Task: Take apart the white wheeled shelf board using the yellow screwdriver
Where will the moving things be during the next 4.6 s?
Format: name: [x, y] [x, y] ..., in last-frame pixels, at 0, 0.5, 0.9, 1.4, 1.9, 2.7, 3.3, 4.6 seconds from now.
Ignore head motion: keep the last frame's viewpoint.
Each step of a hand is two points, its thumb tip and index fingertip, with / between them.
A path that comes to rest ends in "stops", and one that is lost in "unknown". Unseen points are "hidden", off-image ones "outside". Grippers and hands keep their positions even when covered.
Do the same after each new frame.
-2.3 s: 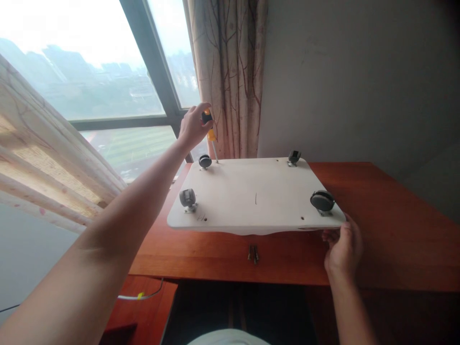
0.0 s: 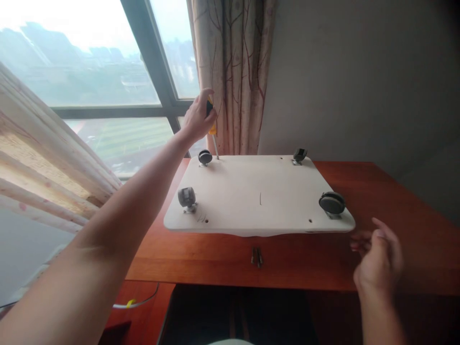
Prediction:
yellow and black screwdriver: [212, 125] [210, 123] [201, 110] [195, 122] [194, 135] [197, 167] [203, 178] [367, 244]
metal screw: [218, 157] [217, 157] [217, 157] [217, 158] [235, 178] [260, 253] [262, 252] hidden
left hand: [215, 113]/[217, 95] [214, 120]/[213, 91] [211, 103]/[195, 79] [201, 115]/[189, 89] [204, 130]/[191, 100] [210, 172]/[179, 139] [217, 182]/[186, 157] [198, 249]/[206, 241]
right hand: [378, 231]/[374, 219] [294, 188]/[290, 180] [226, 167]/[228, 162] [217, 156]/[214, 157] [241, 177]/[235, 178] [272, 257]/[259, 251] [274, 256]/[262, 246] [358, 239]/[359, 238]

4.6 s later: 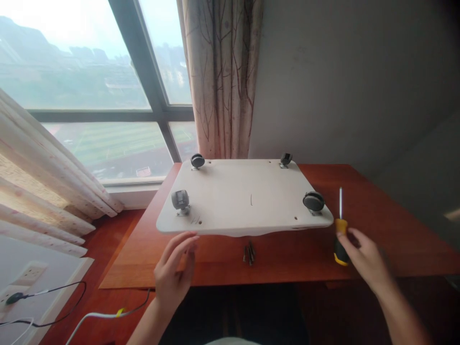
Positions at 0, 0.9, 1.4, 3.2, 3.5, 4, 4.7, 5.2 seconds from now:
yellow and black screwdriver: [341, 235] [330, 243] [332, 249] stops
white scalloped rail: hidden hidden hidden [247, 217] [244, 226] [247, 224] [244, 217] [244, 217]
left hand: [191, 251]/[199, 242] [152, 220]/[148, 217] [179, 184]/[184, 191] [169, 191]/[171, 181] [172, 196]/[173, 187] [180, 194]/[181, 186] [161, 205]/[164, 199] [170, 222]/[177, 217]
right hand: [337, 232]/[338, 233] [330, 224]/[328, 224] [307, 185]/[303, 191] [320, 190]/[310, 182] [311, 195]/[300, 184] [306, 190]/[294, 183] [323, 205]/[322, 194] [324, 224]/[322, 215]

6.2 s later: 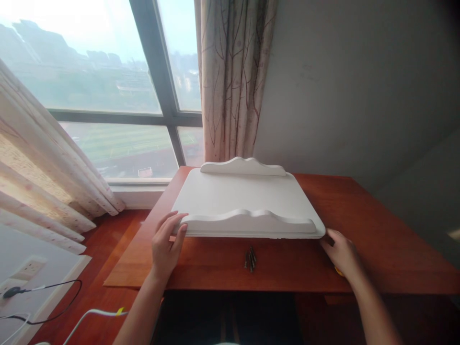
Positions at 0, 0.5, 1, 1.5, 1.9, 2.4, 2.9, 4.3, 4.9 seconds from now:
white scalloped rail: [249, 223] [249, 223] [248, 223] [247, 223] [248, 222] [245, 207] stops
left hand: [184, 225]/[187, 216] [185, 225]/[187, 216] [185, 225]/[187, 217] [185, 225]/[185, 218] [188, 224]/[188, 217] [185, 210]/[184, 202] [189, 207]/[188, 201] [197, 173]/[195, 168] [208, 169]/[207, 165]
right hand: [321, 237]/[318, 238] [322, 231]/[314, 226] [324, 228]/[317, 218] [312, 229]/[309, 221] [311, 229]/[309, 221] [308, 214]/[304, 210] [299, 211]/[294, 209] [291, 177]/[291, 174] [280, 170]/[282, 168]

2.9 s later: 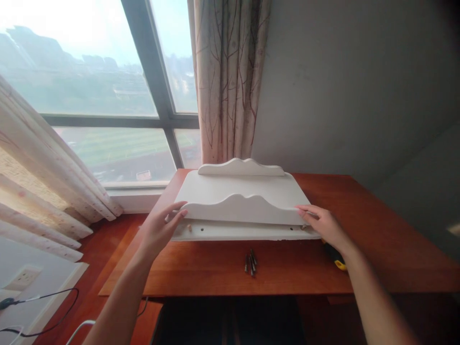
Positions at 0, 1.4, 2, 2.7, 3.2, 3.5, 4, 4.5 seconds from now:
white scalloped rail: [241, 168] [241, 168] [241, 168] [242, 159] [242, 183] stops
left hand: [187, 211]/[186, 204] [195, 176]/[193, 171] [206, 171]/[204, 167] [203, 166]/[201, 162] [198, 186]/[197, 179] [195, 188]/[199, 183] [179, 205]/[175, 193] [173, 211]/[170, 203]
right hand: [299, 211]/[294, 210] [290, 177]/[290, 174] [279, 170]/[281, 168] [284, 158]/[285, 156] [288, 186]/[287, 182] [292, 187]/[288, 187] [316, 206]/[310, 203] [313, 209]/[305, 205]

